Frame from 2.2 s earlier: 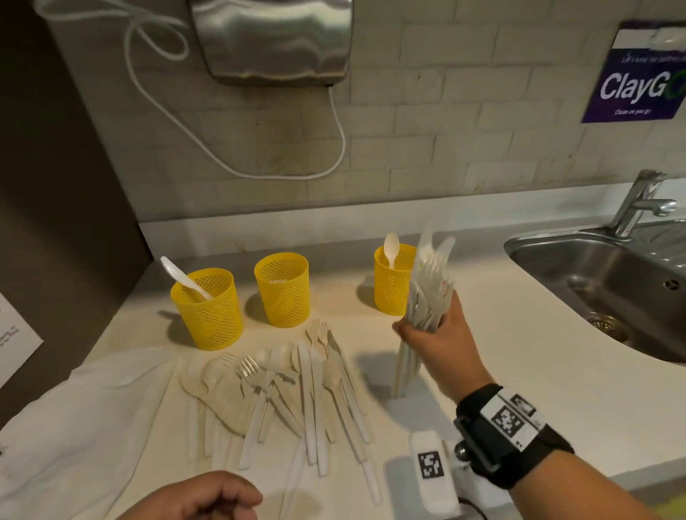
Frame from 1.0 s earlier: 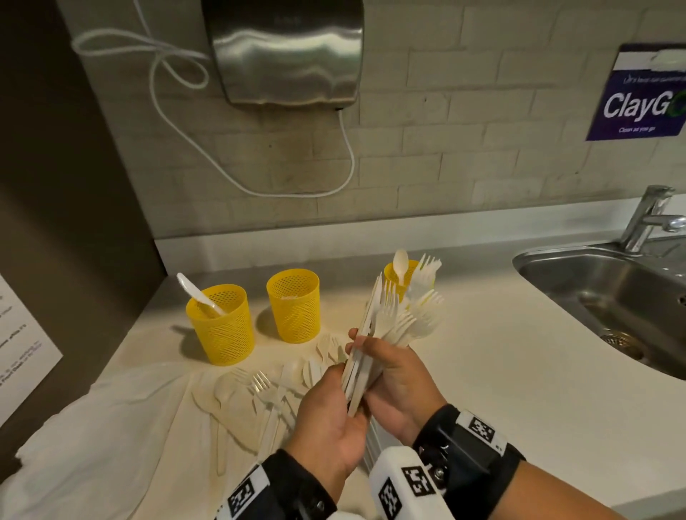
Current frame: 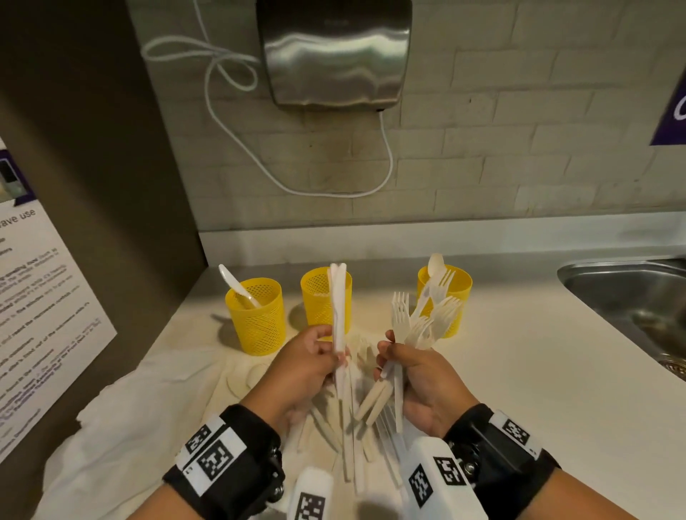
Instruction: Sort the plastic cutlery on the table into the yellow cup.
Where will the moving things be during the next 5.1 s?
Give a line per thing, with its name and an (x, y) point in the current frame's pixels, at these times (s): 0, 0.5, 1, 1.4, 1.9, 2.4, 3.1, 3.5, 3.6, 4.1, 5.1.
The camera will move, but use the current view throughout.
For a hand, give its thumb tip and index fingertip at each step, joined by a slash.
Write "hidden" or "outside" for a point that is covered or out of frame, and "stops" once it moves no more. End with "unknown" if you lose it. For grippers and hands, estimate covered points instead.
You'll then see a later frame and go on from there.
bunch of white plastic cutlery: (412, 335) (425, 338) (401, 344) (394, 335) (409, 335) (433, 330) (405, 329) (400, 325) (390, 325) (383, 339) (389, 346)
few white plastic knives: (339, 322) (237, 263) (261, 283) stops
few white plastic forks: hidden hidden hidden hidden (359, 340) (305, 210) (330, 281) stops
few white plastic forks: hidden hidden hidden hidden hidden hidden hidden (381, 354) (384, 369) (382, 383) (365, 341)
left hand: (344, 354)/(345, 335) (252, 286)/(246, 285) (382, 339)/(375, 331) (377, 332)/(381, 333) (360, 309)/(355, 320) (299, 194)/(304, 197) (398, 335)/(391, 321) (375, 315)/(369, 319) (386, 320)/(384, 321) (389, 337)/(383, 322) (352, 301)/(354, 296)
right hand: (377, 348)/(381, 340) (393, 345)/(397, 328) (371, 360)/(361, 340) (378, 338)/(358, 329) (389, 334)/(380, 327) (414, 330)/(408, 320) (382, 348)/(372, 327) (381, 358)/(365, 345) (375, 355)/(359, 352) (377, 365)/(373, 321) (375, 351)/(369, 357)

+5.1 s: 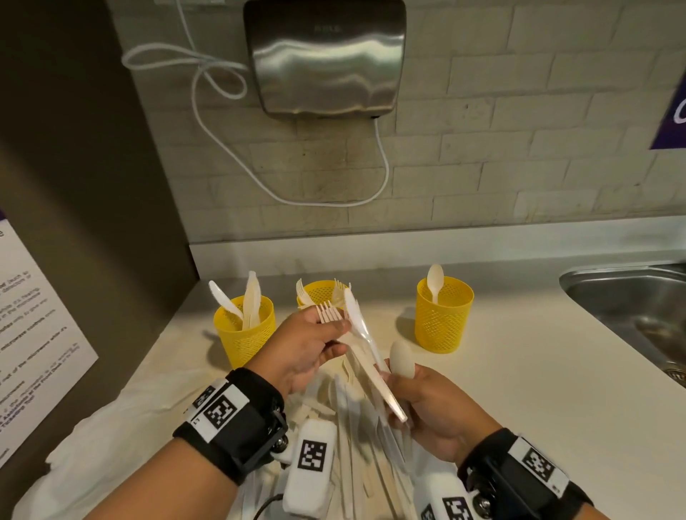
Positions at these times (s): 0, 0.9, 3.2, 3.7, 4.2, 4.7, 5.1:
bunch of white plastic cutlery: (388, 370) (433, 352) hidden hidden hidden hidden hidden
bunch of white plastic cutlery: (359, 445) (359, 445) hidden hidden hidden (400, 343) (364, 348)
few white plastic forks: (362, 359) (316, 296) stops
left hand: (347, 320)/(349, 315) (325, 276)/(303, 246) unknown
right hand: (373, 376)/(366, 383) (415, 349)/(406, 333) unknown

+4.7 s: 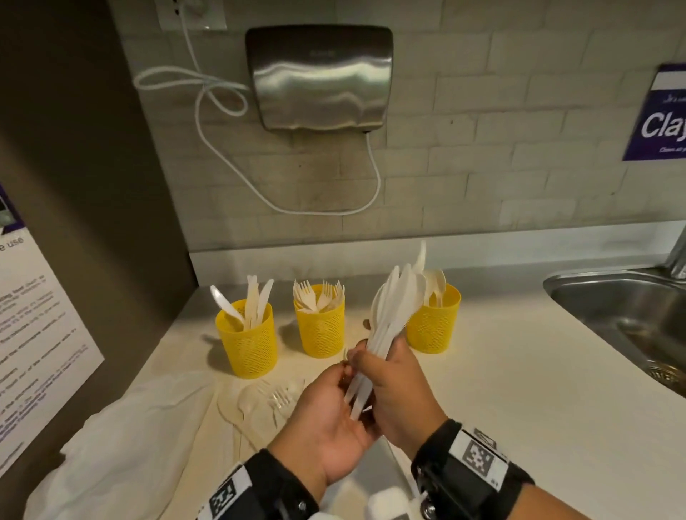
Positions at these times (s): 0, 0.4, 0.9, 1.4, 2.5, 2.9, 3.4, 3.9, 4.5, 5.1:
bunch of white plastic cutlery: (386, 327) (356, 334) (364, 347) (353, 346) (386, 346) (402, 346) (499, 345) (443, 347) (417, 345) (406, 347)
white plastic knife: hidden hidden hidden (330, 368) (239, 302) stops
white plastic spoon: hidden hidden (341, 363) (333, 362) (367, 330) (380, 341) (425, 265) (429, 285) hidden hidden
white plastic spoons: hidden hidden hidden hidden hidden hidden hidden hidden (363, 341) (397, 347)
left hand: (359, 359)/(386, 357) (372, 353)/(359, 350) (345, 356)/(349, 357) (334, 348)/(342, 350) (243, 294)/(226, 292) (370, 309)/(353, 272) (409, 246)/(410, 232) (430, 331)/(437, 309) (347, 302)/(337, 288) (403, 332)/(396, 320)
right hand: (348, 357)/(359, 334) (333, 372)/(333, 356) (349, 353)/(328, 355) (335, 364)/(319, 353) (369, 352)/(359, 333) (383, 362)/(375, 350) (478, 347)/(480, 341) (429, 330)/(417, 328) (395, 341)/(395, 340) (393, 366)/(379, 337)

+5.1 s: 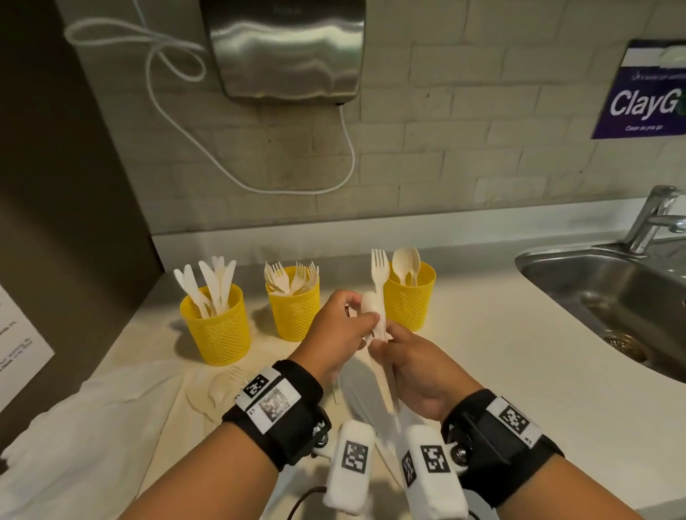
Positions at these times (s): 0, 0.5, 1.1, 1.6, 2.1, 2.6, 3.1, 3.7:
bunch of white plastic cutlery: (382, 327) (412, 323) (456, 324) (385, 335) (393, 334) hidden hidden (206, 288)
white plastic spoons: (373, 327) (378, 312) (407, 265) (398, 269) stops
white plastic fork: (382, 306) (418, 308) (462, 310) (368, 293) (295, 271) (279, 281) hidden hidden
left hand: (378, 312)/(371, 300) (379, 285)/(366, 272) (408, 256)/(403, 229) (373, 297)/(373, 294) (293, 264)/(280, 230) unknown
right hand: (368, 346)/(353, 318) (406, 316)/(391, 310) (447, 335)/(442, 311) (377, 330)/(362, 313) (385, 327)/(379, 311) unknown

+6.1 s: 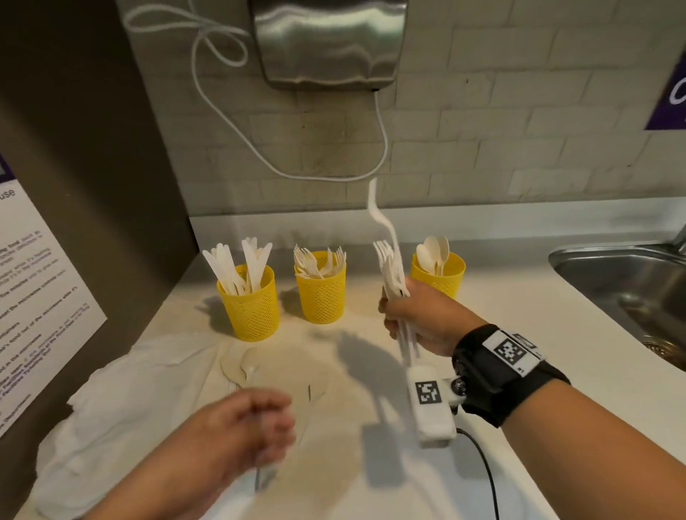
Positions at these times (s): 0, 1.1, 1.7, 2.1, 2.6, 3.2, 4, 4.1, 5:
bunch of white plastic cutlery: hidden (389, 344) (492, 376) (494, 369) (439, 356) (374, 335) (365, 336) (367, 339) (412, 298)
white plastic fork: hidden hidden hidden (334, 233) (335, 258) hidden hidden hidden hidden
white plastic knives: hidden hidden hidden hidden hidden (360, 351) (355, 347) (352, 355) (274, 287)

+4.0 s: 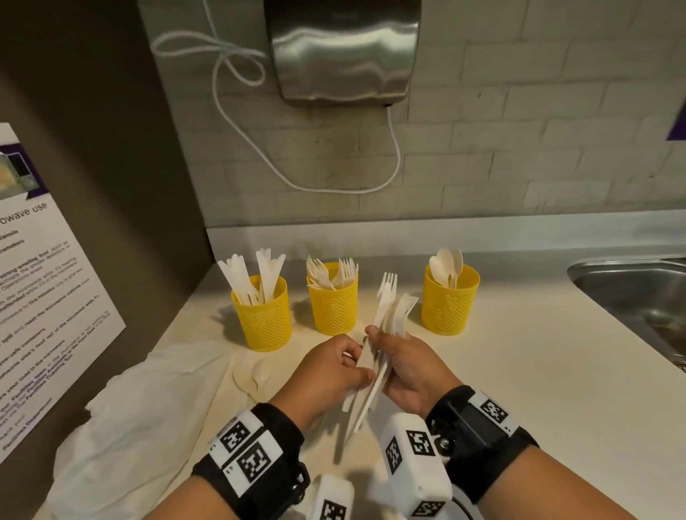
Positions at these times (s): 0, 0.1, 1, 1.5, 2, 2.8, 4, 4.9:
bunch of white plastic cutlery: (377, 348) (379, 352) (426, 310) (417, 338) (401, 343) (411, 343) (427, 329) (436, 335)
white plastic knives: (367, 359) (364, 368) (287, 297) (249, 274) (242, 276) stops
few white plastic forks: hidden hidden hidden hidden (391, 340) (398, 321) (307, 229) (342, 271)
left hand: (375, 373)/(362, 364) (379, 373)/(364, 366) (300, 328)/(306, 322) (263, 267)/(249, 256) (404, 357)/(394, 340) (406, 353)/(420, 343) (318, 241)/(323, 229) (337, 251)/(342, 246)
right hand: (367, 332)/(360, 331) (374, 323)/(367, 320) (411, 290)/(407, 288) (399, 321)/(398, 319) (379, 327)/(373, 331) (398, 316)/(385, 342) (425, 316)/(424, 305) (426, 318)/(428, 299)

